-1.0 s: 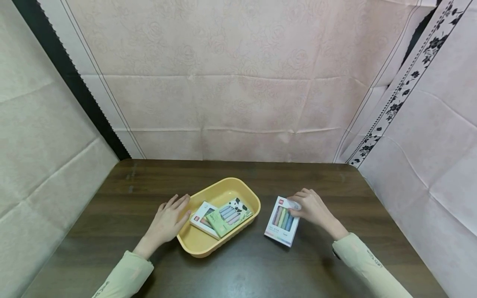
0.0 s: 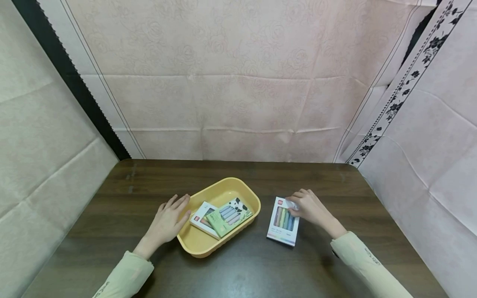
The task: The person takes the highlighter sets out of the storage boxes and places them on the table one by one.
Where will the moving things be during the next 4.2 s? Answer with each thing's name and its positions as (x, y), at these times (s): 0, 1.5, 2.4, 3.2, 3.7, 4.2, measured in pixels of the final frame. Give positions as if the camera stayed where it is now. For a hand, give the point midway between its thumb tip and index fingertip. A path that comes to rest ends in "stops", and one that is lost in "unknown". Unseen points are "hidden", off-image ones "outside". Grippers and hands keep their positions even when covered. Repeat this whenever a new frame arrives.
right hand: (286, 204) (281, 205) (279, 207) (277, 209) stops

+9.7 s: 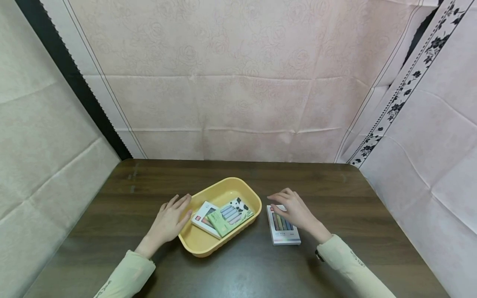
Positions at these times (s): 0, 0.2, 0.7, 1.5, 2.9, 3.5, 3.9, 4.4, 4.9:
right hand: (268, 203) (266, 203) (263, 203) (257, 205) (251, 209) (248, 209) (247, 210) (244, 212) (243, 213)

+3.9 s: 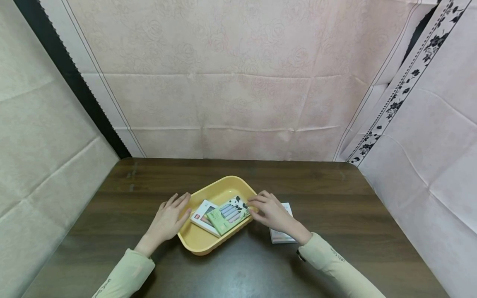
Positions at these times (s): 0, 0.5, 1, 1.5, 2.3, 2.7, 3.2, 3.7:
right hand: (246, 209) (243, 211) (242, 212) (239, 211) (237, 209) (236, 207) (234, 206) (233, 205)

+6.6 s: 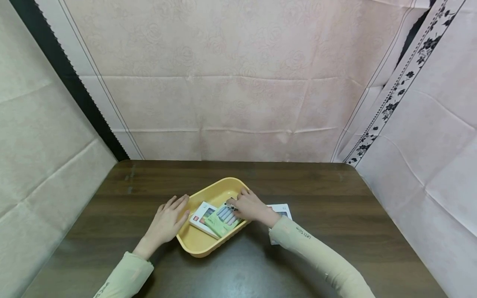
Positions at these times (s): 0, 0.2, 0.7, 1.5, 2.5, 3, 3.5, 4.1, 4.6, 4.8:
green cow-print highlighter set box: (226, 217) (226, 217) (225, 217) (224, 213) (224, 210) stops
right hand: (228, 208) (228, 208) (228, 208) (228, 197) (228, 193) stops

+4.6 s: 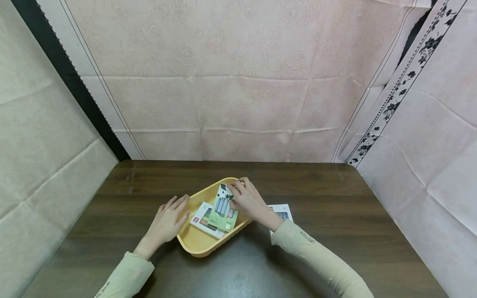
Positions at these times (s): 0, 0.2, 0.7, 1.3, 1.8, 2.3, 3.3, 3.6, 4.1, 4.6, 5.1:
green cow-print highlighter set box: (224, 208) (225, 207) (226, 206) (227, 204) (228, 202) (229, 201) (232, 199) (235, 198) (239, 197) (242, 199) (246, 199)
right hand: (227, 191) (228, 191) (228, 191) (230, 188) (231, 187) (232, 186) (236, 183) (238, 183) (242, 182) (245, 183) (249, 183)

